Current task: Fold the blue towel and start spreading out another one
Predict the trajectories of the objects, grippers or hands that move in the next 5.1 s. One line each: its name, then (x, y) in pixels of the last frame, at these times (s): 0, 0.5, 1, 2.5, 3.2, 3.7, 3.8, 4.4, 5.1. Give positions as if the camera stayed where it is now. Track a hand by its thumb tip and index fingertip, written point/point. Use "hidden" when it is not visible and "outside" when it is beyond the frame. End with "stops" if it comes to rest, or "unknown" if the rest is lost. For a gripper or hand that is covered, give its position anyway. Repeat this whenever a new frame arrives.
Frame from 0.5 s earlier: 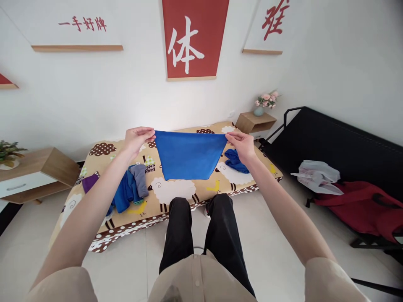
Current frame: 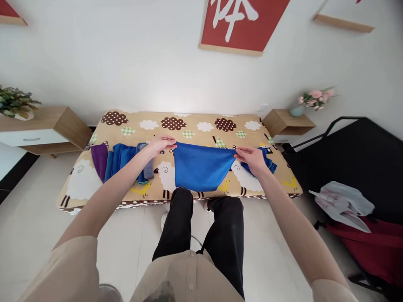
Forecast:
blue towel with white tag: (200, 166) (194, 136) (190, 167) (191, 169) (190, 172) (191, 172) (191, 171) (191, 167) (191, 167)
left hand: (178, 141)/(175, 140) (171, 137)/(168, 133) (175, 179)/(171, 180) (176, 177)/(173, 178) (178, 150)/(177, 150) (179, 152)/(178, 151) (178, 150)/(176, 149) (186, 153)/(184, 148) (168, 200)/(169, 191)
right hand: (233, 150)/(236, 149) (224, 142)/(224, 141) (207, 186)/(208, 187) (205, 180)/(208, 182) (207, 154)/(207, 156) (205, 154)/(206, 154) (206, 152)/(206, 153) (199, 153)/(200, 148) (215, 190)/(215, 184)

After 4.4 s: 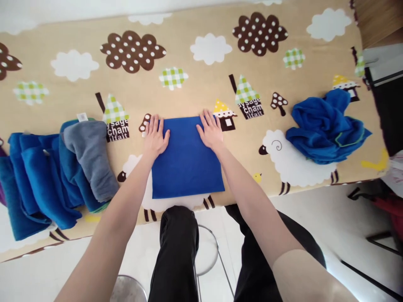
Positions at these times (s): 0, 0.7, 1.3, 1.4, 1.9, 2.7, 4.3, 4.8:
left hand: (171, 133)/(165, 119) (152, 230)/(153, 211) (153, 207)/(152, 206) (155, 199)/(152, 199) (158, 202)/(159, 195) (156, 204)/(164, 195) (156, 196)/(156, 193) (157, 196)/(155, 194)
right hand: (197, 128)/(199, 114) (233, 197)/(232, 183) (223, 191)/(225, 184) (221, 188)/(225, 182) (222, 194)/(219, 189) (221, 194)/(213, 184) (220, 185)/(221, 182) (221, 182)/(222, 182)

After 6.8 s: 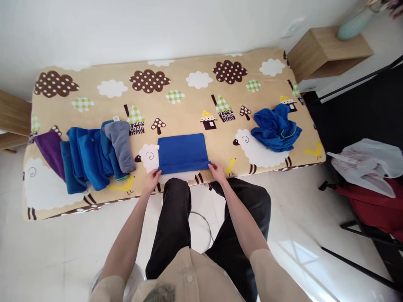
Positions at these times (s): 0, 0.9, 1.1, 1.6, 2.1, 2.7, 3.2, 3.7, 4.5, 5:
left hand: (161, 171)/(161, 173) (160, 168)/(160, 170) (159, 170)/(158, 169) (166, 175)/(169, 164) (161, 174)/(169, 167) (162, 172)/(162, 168) (160, 167)/(159, 171) (160, 168)/(160, 172) (165, 179)/(169, 169) (166, 169)/(170, 160)
right hand: (208, 164)/(208, 164) (209, 161)/(209, 161) (210, 162)/(210, 160) (204, 169)/(198, 161) (208, 167)/(199, 165) (205, 165)/(203, 161) (206, 161)/(206, 161) (206, 162)/(206, 163) (203, 172)/(197, 164) (202, 167)/(194, 158)

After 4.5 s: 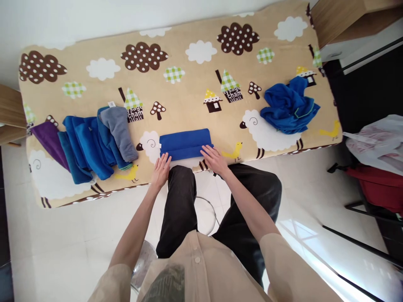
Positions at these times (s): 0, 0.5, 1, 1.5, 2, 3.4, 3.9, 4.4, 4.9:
blue towel with white tag: (186, 144) (185, 144) (185, 148) (186, 149) (186, 149) (185, 148) (149, 154) (127, 166) (126, 165)
left hand: (169, 167)/(171, 156) (169, 156)/(172, 148) (166, 163)/(173, 155) (166, 160)/(165, 154) (161, 151)/(161, 152) (167, 144)/(165, 141) (119, 164)/(124, 150) (98, 178)/(101, 165) (93, 174)/(98, 162)

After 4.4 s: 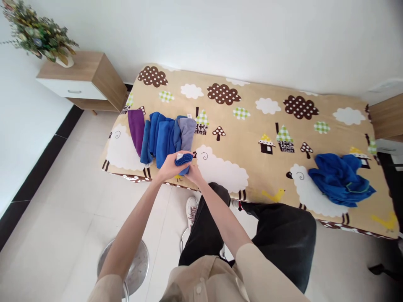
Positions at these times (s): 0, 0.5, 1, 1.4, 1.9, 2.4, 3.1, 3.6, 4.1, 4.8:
blue towel with white tag: (184, 163) (183, 161) (183, 162) (179, 148) stops
blue towel with green trim: (346, 186) (346, 186) (346, 186) (346, 186) (346, 186) (346, 186) (346, 186) (346, 183) (346, 179) (318, 188)
left hand: (191, 163)/(193, 154) (190, 159)/(192, 152) (191, 161)/(192, 152) (174, 145)/(155, 126) (195, 182)/(199, 174) (228, 210)/(231, 193) (234, 196)/(228, 183) (232, 196)/(230, 183) (232, 198)/(232, 187) (239, 194)/(231, 182)
right hand: (185, 173)/(186, 169) (185, 172)/(186, 169) (185, 172)/(186, 169) (192, 178)/(197, 167) (281, 212)/(274, 208) (267, 210)/(263, 209) (311, 190)/(319, 184) unknown

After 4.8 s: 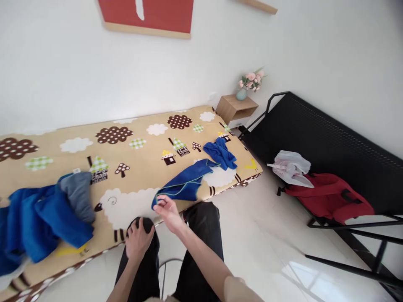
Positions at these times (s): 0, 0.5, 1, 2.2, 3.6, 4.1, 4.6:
blue towel with green trim: (184, 184) (164, 209) (149, 226) (134, 270) outside (108, 234) (131, 222)
left hand: (151, 225)/(142, 218) (132, 242)/(132, 236) (106, 274)/(109, 272) outside outside outside outside
right hand: (153, 210)/(157, 200) (154, 234)/(157, 227) (155, 238)/(155, 238) (152, 268)/(152, 246) (178, 226)/(174, 223) (219, 187)/(213, 183) (239, 178)/(233, 175)

